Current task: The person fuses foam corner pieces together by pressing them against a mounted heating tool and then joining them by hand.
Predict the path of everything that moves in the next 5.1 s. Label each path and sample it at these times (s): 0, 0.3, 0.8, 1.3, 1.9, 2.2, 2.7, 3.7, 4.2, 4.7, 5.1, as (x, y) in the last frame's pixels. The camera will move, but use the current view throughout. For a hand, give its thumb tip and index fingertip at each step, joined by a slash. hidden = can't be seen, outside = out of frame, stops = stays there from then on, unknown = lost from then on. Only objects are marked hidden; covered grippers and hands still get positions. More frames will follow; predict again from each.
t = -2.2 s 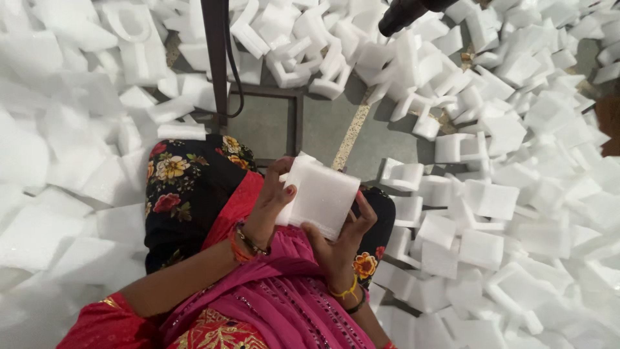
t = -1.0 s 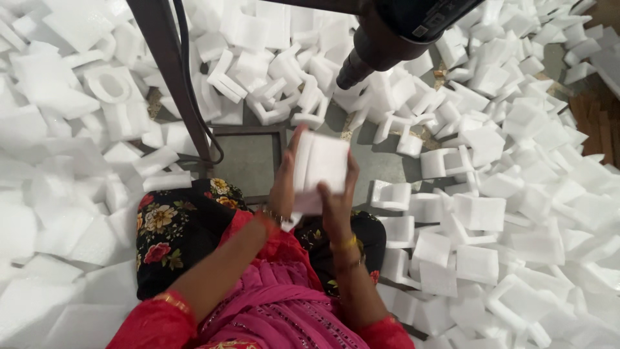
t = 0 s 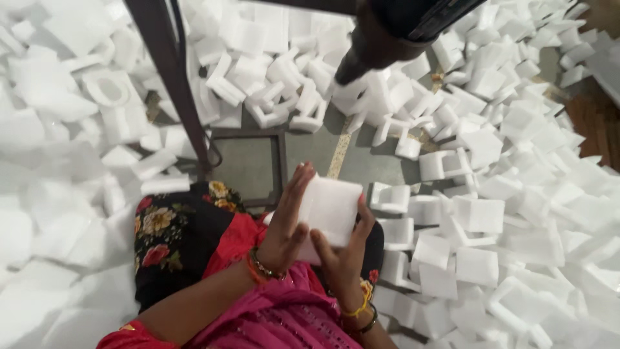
white foam corner assembly: (327, 215) (308, 262) (299, 244) (303, 233) (335, 97) (349, 124) (327, 240) (280, 269) (296, 263) hidden hidden
L-shaped white foam piece: (288, 208) (288, 208) (288, 208) (288, 208) (288, 208) (288, 208) (288, 208) (288, 208) (288, 208) (288, 208) (287, 190)
left hand: (306, 221)/(310, 167) (300, 311)/(285, 227) (286, 267)/(269, 208) (282, 247)/(269, 195) (289, 64)/(324, 69) (317, 97)/(325, 84) (304, 266)/(304, 217) (256, 256)/(283, 258) (251, 252)/(272, 241) (183, 225)/(169, 210) (103, 205)/(98, 202)
right hand: (311, 228)/(360, 195) (306, 282)/(340, 236) (295, 285)/(337, 241) (294, 273)/(342, 236) (336, 111)/(355, 78) (346, 136)/(387, 104) (315, 279)/(355, 262) (306, 261)/(307, 242) (330, 248)/(330, 242) (353, 208)/(356, 190) (298, 201)/(302, 190)

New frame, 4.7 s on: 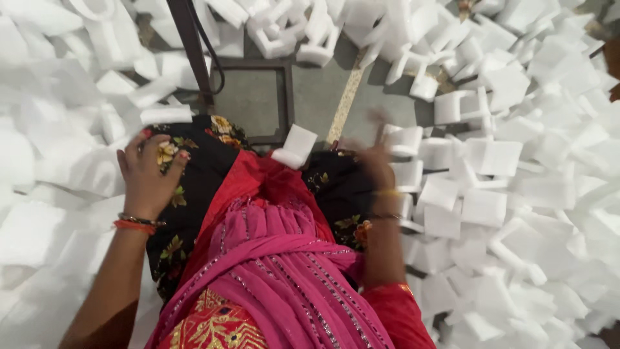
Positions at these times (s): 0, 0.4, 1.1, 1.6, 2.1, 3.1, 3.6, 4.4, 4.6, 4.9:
L-shaped white foam piece: (294, 146) (296, 126) (331, 163) (298, 146) (301, 148) (307, 182) (323, 166) (382, 41) (359, 126) (313, 190)
flat white foam square: hidden hidden (94, 108) (39, 77) (129, 110) (272, 173) (282, 161) (344, 31) (319, 116) (283, 179)
left hand: (183, 158)/(167, 142) (99, 135)/(93, 132) (86, 108)/(73, 99) (76, 106)/(65, 100) (132, 132)/(118, 119) (272, 166)/(273, 142) (267, 155)/(288, 123) outside (318, 118)/(321, 76) (297, 205)/(285, 139)
right hand: (362, 151)/(366, 131) (304, 142)/(308, 130) (368, 165)/(374, 156) (343, 150)/(347, 139) (331, 163)/(354, 140) (290, 217)/(349, 174) (302, 200)/(350, 154) (370, 58)/(401, 24) (332, 150)/(384, 110) (303, 210)/(346, 162)

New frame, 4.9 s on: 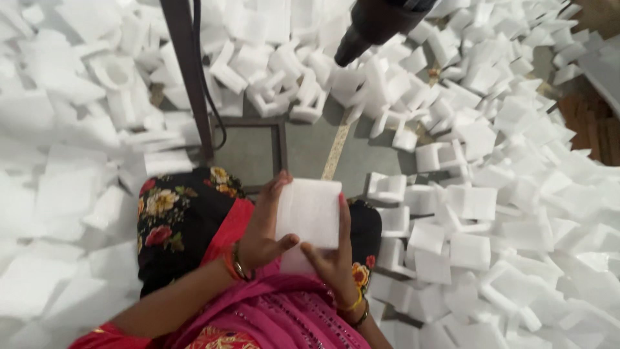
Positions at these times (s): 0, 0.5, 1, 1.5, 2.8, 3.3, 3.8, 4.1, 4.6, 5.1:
L-shaped white foam piece: (313, 218) (294, 212) (296, 209) (332, 154) (320, 211) (295, 219) (314, 218) (299, 201) (295, 191) (300, 203)
flat white foam square: (284, 211) (259, 213) (264, 209) (304, 153) (283, 207) (273, 220) (282, 208) (271, 216) (264, 199) (267, 195)
left hand: (298, 236)/(286, 175) (276, 227)/(265, 175) (266, 226)/(267, 178) (277, 130)/(307, 114) (303, 251)/(276, 188) (274, 214)/(289, 185) (267, 200)/(297, 208) (248, 210)/(274, 186) (255, 206)/(267, 177) (283, 222)/(269, 156)
right hand: (303, 242)/(342, 195) (288, 252)/(333, 196) (290, 249)/(336, 199) (328, 166)/(360, 137) (308, 258)/(362, 228) (290, 277)/(331, 215) (330, 215)/(357, 189) (301, 221)/(332, 201) (303, 235)/(322, 206) (309, 239)/(309, 233)

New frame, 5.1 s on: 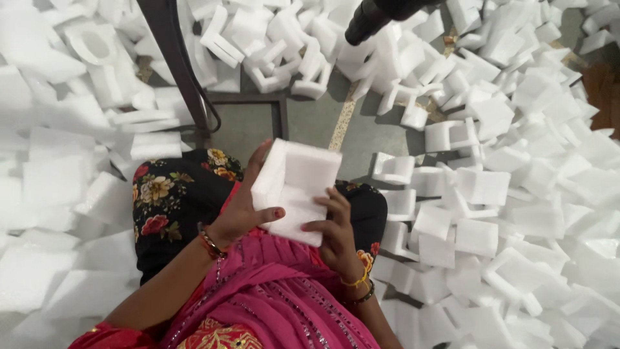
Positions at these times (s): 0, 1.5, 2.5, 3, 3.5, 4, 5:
L-shaped white foam piece: (303, 190) (304, 274) (307, 230) (303, 207) (312, 240) (318, 172) (327, 118)
flat white foam square: (268, 181) (289, 236) (272, 221) (273, 203) (283, 250) (289, 143) (303, 97)
left hand: (286, 211)/(270, 141) (246, 188)/(329, 197) (270, 264)/(265, 177) (273, 238)/(265, 169) (272, 214)/(301, 193) (294, 166)/(289, 152) (317, 114)/(303, 129)
right hand: (312, 227)/(312, 221) (352, 254)/(342, 232) (327, 223)/(331, 192) (291, 263)/(291, 242) (315, 223)/(327, 201) (342, 167)/(332, 160) (348, 112)/(336, 105)

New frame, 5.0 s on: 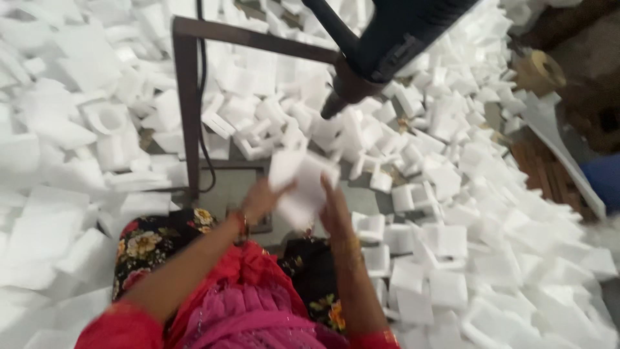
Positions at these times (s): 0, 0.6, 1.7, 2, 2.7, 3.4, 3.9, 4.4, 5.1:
L-shaped white foam piece: (305, 186) (303, 299) hidden hidden hidden hidden hidden hidden hidden
flat white foam square: (284, 170) (285, 305) hidden hidden hidden hidden hidden hidden hidden
flat white foam square: (145, 205) (145, 205) (211, 232) (201, 234) (202, 225) (231, 282) (271, 251) (284, 236) (318, 115)
L-shaped white foam piece: hidden hidden (239, 139) (239, 139) (249, 166) (250, 263) (304, 262) (317, 252) (340, 128)
left hand: (296, 183)/(285, 197) (276, 298)/(282, 264) (200, 237)/(190, 232) (207, 242)/(203, 234) (210, 234)/(208, 228) (233, 254)/(257, 257) (268, 242)/(270, 218) (276, 228)/(281, 208) (298, 81)/(317, 81)
right hand: (323, 181)/(312, 176) (259, 256)/(252, 245) (277, 252)/(272, 240) (237, 156)/(244, 143) (262, 192)/(274, 181) (255, 282)/(270, 260) (286, 288)/(341, 241) (292, 280)/(343, 239) (348, 127)/(353, 108)

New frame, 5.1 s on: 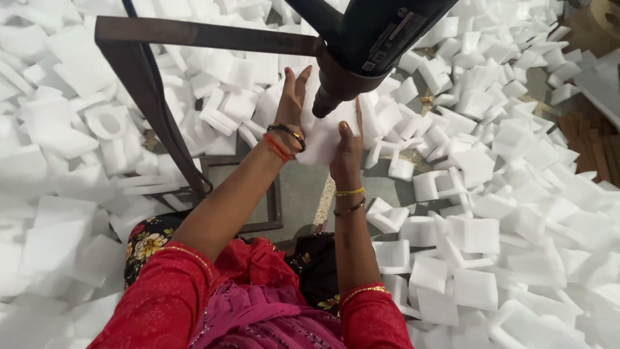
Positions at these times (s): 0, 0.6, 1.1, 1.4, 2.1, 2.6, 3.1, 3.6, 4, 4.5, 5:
flat white foam square: (308, 111) (271, 243) (231, 288) (229, 295) (263, 227) (314, 107) (277, 259) (276, 292) (251, 290) (225, 325) (231, 297)
L-shaped white foam piece: (331, 126) (295, 263) (251, 311) (239, 315) (278, 241) (332, 118) (289, 312) outside (257, 330) (225, 335) (239, 310)
left hand: (286, 72)/(312, 69) (262, 249)/(277, 207) (258, 330)/(232, 254) (248, 309)/(235, 252) (229, 201)/(264, 180) (290, 78)/(313, 82) (263, 267)/(292, 224) outside/(266, 303) (260, 305)/(251, 255) (211, 318)/(256, 274) (229, 297)/(253, 258)
right hand: (344, 123)/(353, 98) (289, 282)/(337, 229) (271, 330)/(295, 258) (258, 335)/(306, 267) (288, 245)/(323, 203) (344, 122)/(358, 93) (306, 297)/(364, 268) (300, 336)/(360, 325) (280, 325)/(322, 279) (293, 308)/(302, 280) (284, 305)/(306, 260)

